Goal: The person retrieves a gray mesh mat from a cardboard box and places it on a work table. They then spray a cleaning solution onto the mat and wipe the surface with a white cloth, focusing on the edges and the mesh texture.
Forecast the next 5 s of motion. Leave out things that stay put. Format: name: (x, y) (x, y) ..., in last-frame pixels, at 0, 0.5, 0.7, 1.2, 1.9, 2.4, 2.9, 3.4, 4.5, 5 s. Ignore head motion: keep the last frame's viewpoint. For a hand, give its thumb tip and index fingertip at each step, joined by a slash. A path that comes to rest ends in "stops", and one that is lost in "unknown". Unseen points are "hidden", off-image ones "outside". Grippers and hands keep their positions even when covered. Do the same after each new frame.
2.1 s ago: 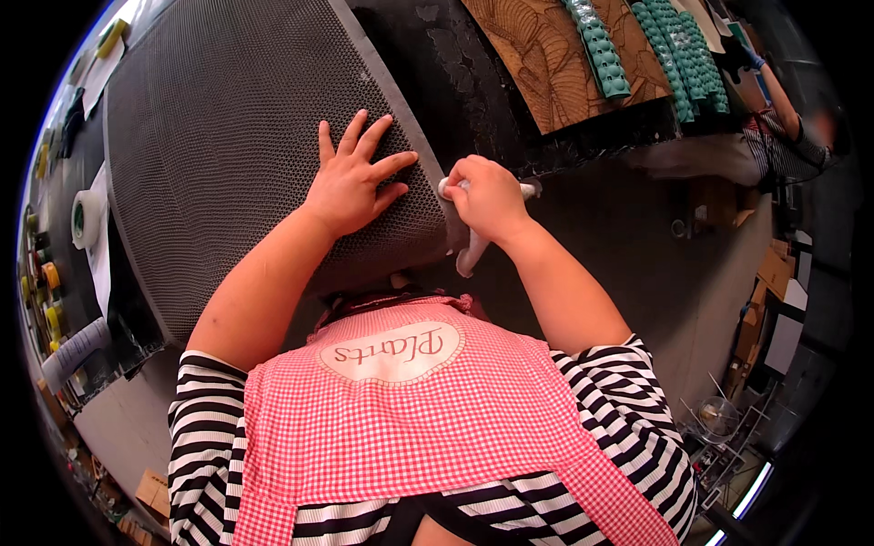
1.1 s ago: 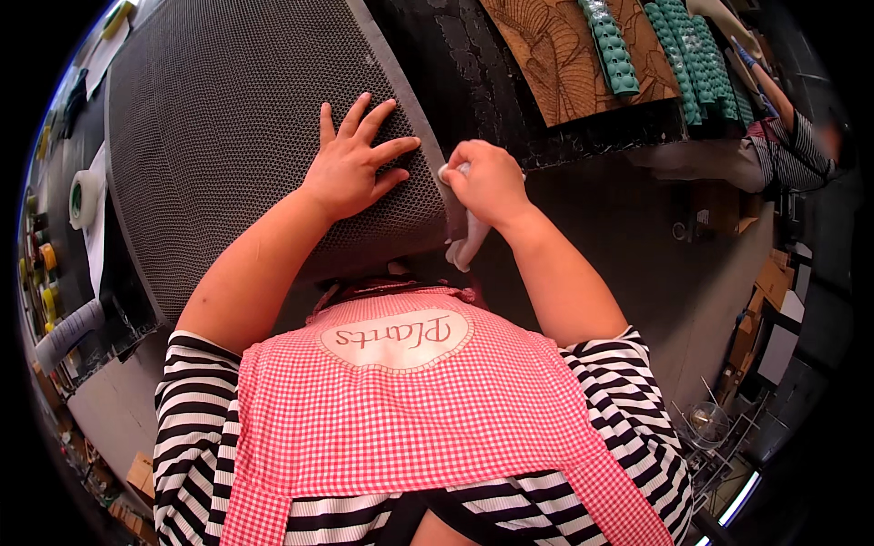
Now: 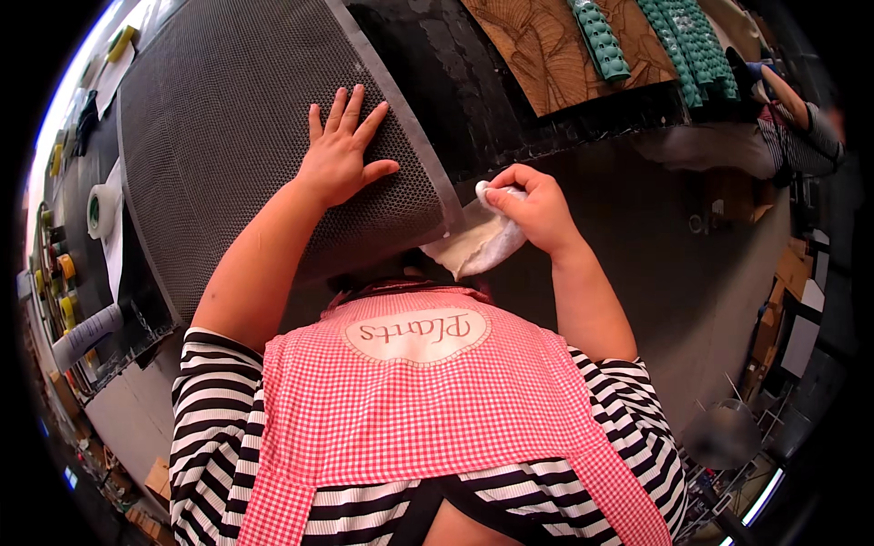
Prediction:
gray mesh mat: (266, 130) (265, 146) (268, 149) (268, 175) (249, 142) (250, 128) (255, 140) (260, 142) (270, 157) (264, 166)
white cloth: (481, 238) (460, 235) (472, 219) (474, 242) (472, 162) (421, 73) (527, 148) (518, 147) (520, 164) (495, 153)
left hand: (392, 164)/(384, 109) (410, 238)/(425, 236) (412, 232)/(433, 225) (408, 225)/(429, 218) (412, 243)/(433, 236) (418, 251)/(437, 242) (415, 248)/(434, 241) (415, 247)/(439, 245) (417, 246)/(438, 247) (422, 242)/(445, 245)
right hand: (491, 193)/(494, 191) (452, 197)/(456, 189) (441, 215)/(445, 212) (480, 189)/(486, 188) (400, 139)/(407, 134) (346, 14)/(354, 11) (436, 175)/(441, 171) (420, 145)/(428, 139) (430, 150)/(438, 146) (405, 113)/(413, 110)

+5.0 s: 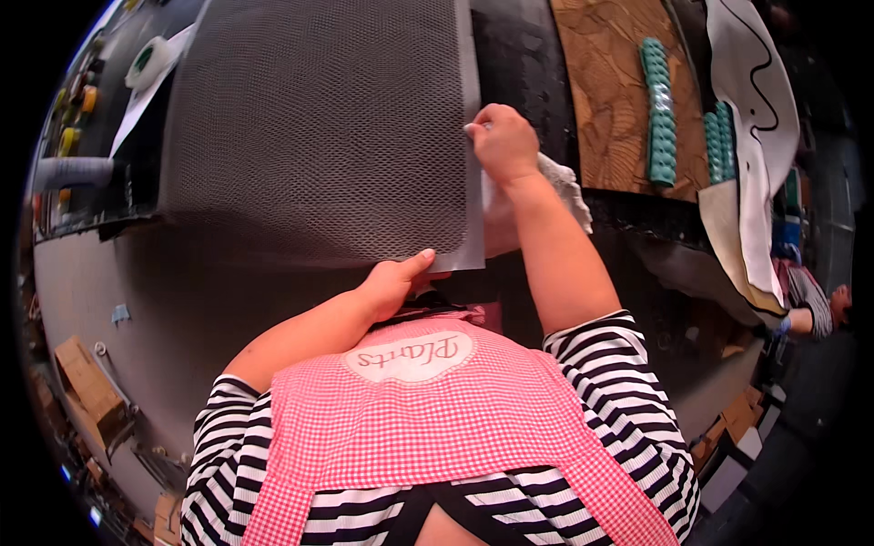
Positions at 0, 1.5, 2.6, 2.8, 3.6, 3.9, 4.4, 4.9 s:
gray mesh mat: (325, 106) (333, 73) (325, 59) (330, 59) (325, 65) (331, 65) (326, 74) (336, 68)
white cloth: (533, 202) (543, 165) (516, 112) (551, 179) (508, 125) (505, 117) (511, 129) (504, 113)
left hand: (431, 250)/(448, 264) (433, 255)/(434, 273) (425, 262)/(423, 275) (427, 260)/(423, 279) (427, 264)/(427, 275) (429, 267)/(432, 276) (429, 267)/(432, 279) (430, 261)/(438, 271)
right hand: (474, 128)/(482, 130) (479, 120)/(482, 119) (458, 56)/(466, 57) (482, 146)/(489, 146) (463, 54)/(472, 54) (469, 38)/(477, 42) (468, 54)/(476, 55) (479, 30)/(489, 32)

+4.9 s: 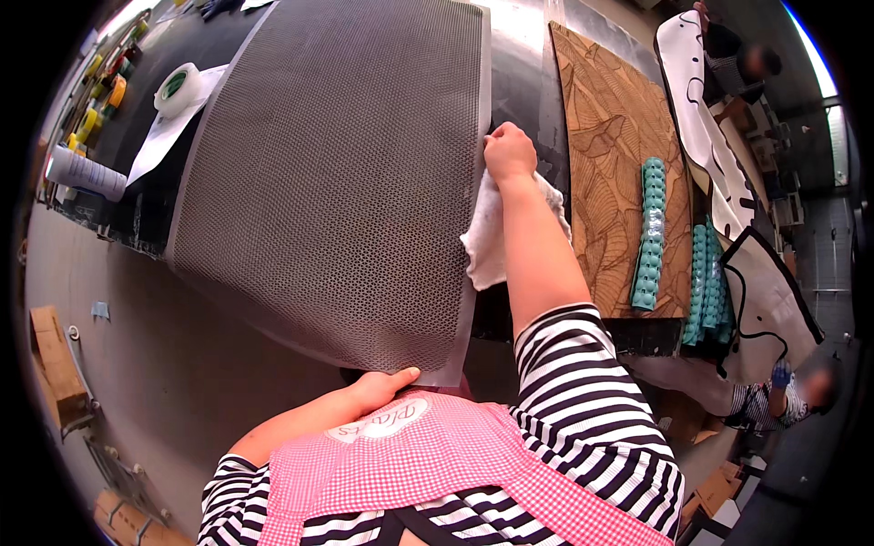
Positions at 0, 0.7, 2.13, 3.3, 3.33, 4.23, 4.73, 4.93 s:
white cloth: (500, 229) (511, 250) (505, 257) (503, 212) (507, 214) (510, 248) (510, 239) (511, 239)
left hand: (417, 367)/(423, 374) (394, 247)/(399, 231) (441, 193)/(451, 172) (438, 196)/(449, 175) (439, 196)/(450, 175) (442, 192)/(463, 177) stops
right hand: (487, 141)/(495, 143) (451, 206)/(458, 206) (472, 172)/(480, 173) (503, 132)/(509, 135) (500, 131)/(506, 134) (478, 164)/(481, 166) (482, 170)/(487, 171) (487, 162)/(492, 166)

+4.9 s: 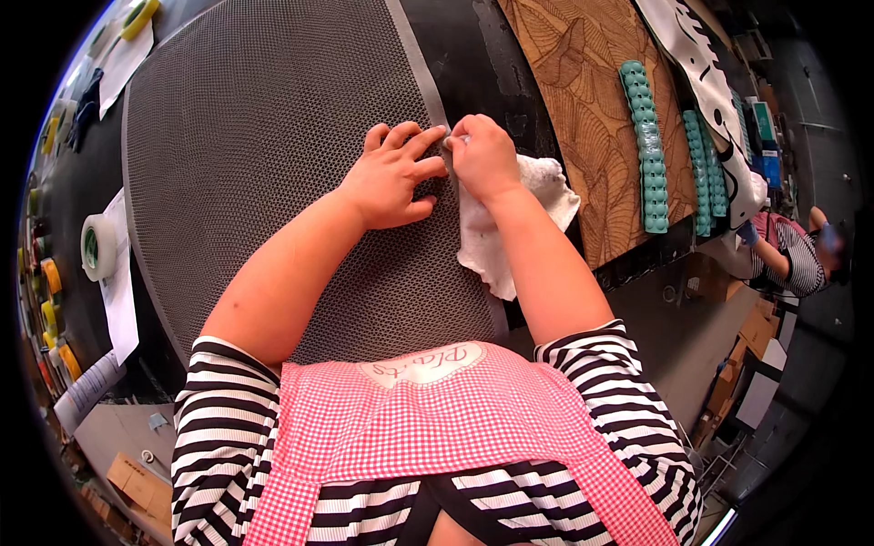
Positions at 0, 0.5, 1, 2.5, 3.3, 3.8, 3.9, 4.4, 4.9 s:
white cloth: (511, 216) (520, 224) (517, 211) (545, 310) (548, 326) (547, 310) (549, 319) (547, 308) (518, 346)
left hand: (426, 200)/(438, 174) (423, 197)/(434, 170) (425, 197)/(436, 170) (464, 301)/(481, 281) stops
right hand: (453, 138)/(460, 139) (452, 155)/(460, 154) (450, 136)/(457, 136) (492, 270)/(497, 271) (494, 285)/(500, 285) (489, 259)/(496, 260) (492, 283)/(499, 284) (488, 257)/(495, 257) (526, 310)/(533, 310)

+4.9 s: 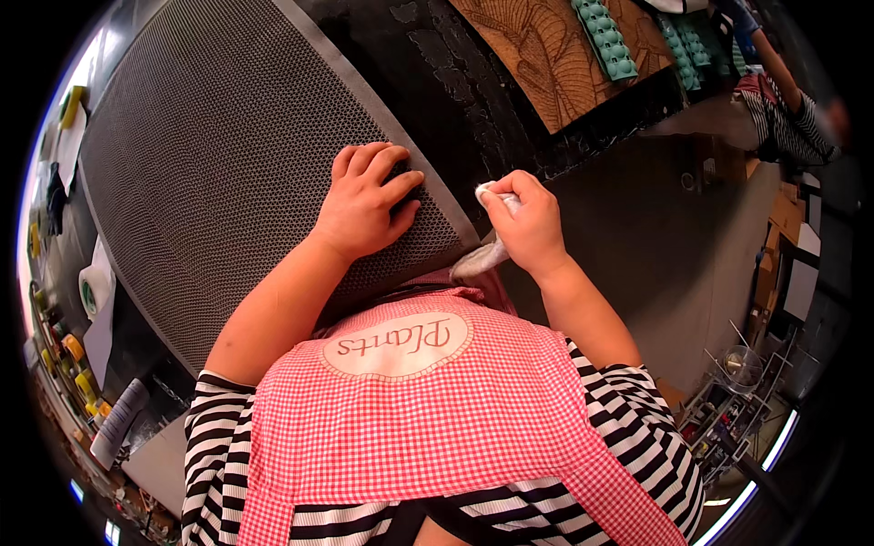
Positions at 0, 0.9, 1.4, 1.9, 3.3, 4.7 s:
gray mesh mat: (243, 150) (243, 150) (243, 150) (229, 148) (233, 164) (222, 160)
white cloth: (492, 243) (492, 181) (528, 190) (426, 65) (392, 67) (431, 113)
left hand: (410, 204)/(421, 176) (407, 237)/(424, 202) (414, 244)/(414, 215) (413, 248)/(415, 220) (262, 126)/(260, 123) (268, 127)/(259, 131)
right hand: (488, 198)/(497, 196) (379, 112)/(387, 109) (435, 194)/(435, 190) (302, 40)/(311, 39) (302, 21)/(297, 19) (355, 154)/(339, 152)

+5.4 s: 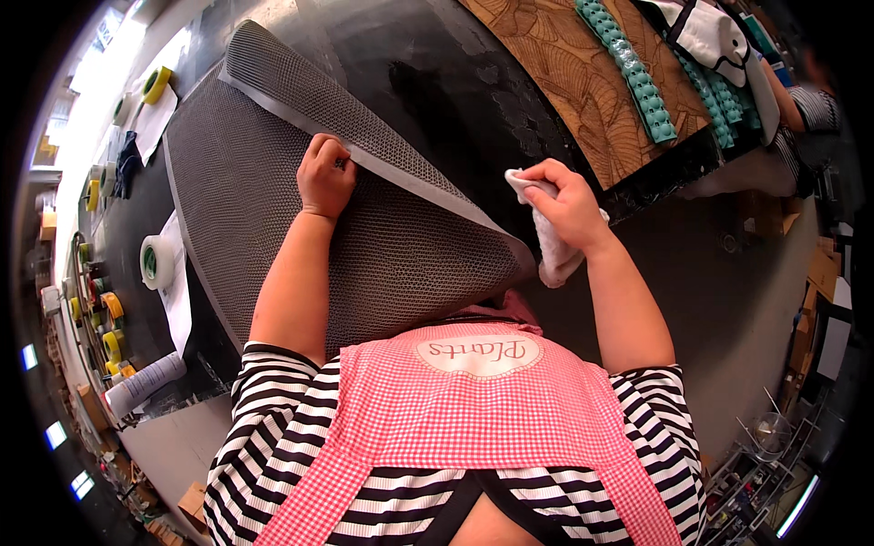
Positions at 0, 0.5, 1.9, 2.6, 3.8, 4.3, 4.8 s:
gray mesh mat: (325, 194) (311, 194) (312, 221) (257, 205) (309, 186) (318, 182) (325, 202)
white cloth: (554, 243) (460, 151) (526, 268) (391, 164) (534, 231) (489, 99) (623, 232)
left hand: (349, 154)/(342, 156) (334, 175)/(329, 179) (306, 180)/(302, 182) (314, 175)/(310, 180) (315, 170)/(309, 174) (388, 256)/(380, 245) (422, 294)/(417, 287)
right hand: (529, 190)/(521, 180) (366, 176)/(360, 177) (478, 329)/(465, 326) (297, 137)/(298, 135) (479, 197)/(474, 188) (394, 70)/(389, 69) (608, 294)/(599, 299)

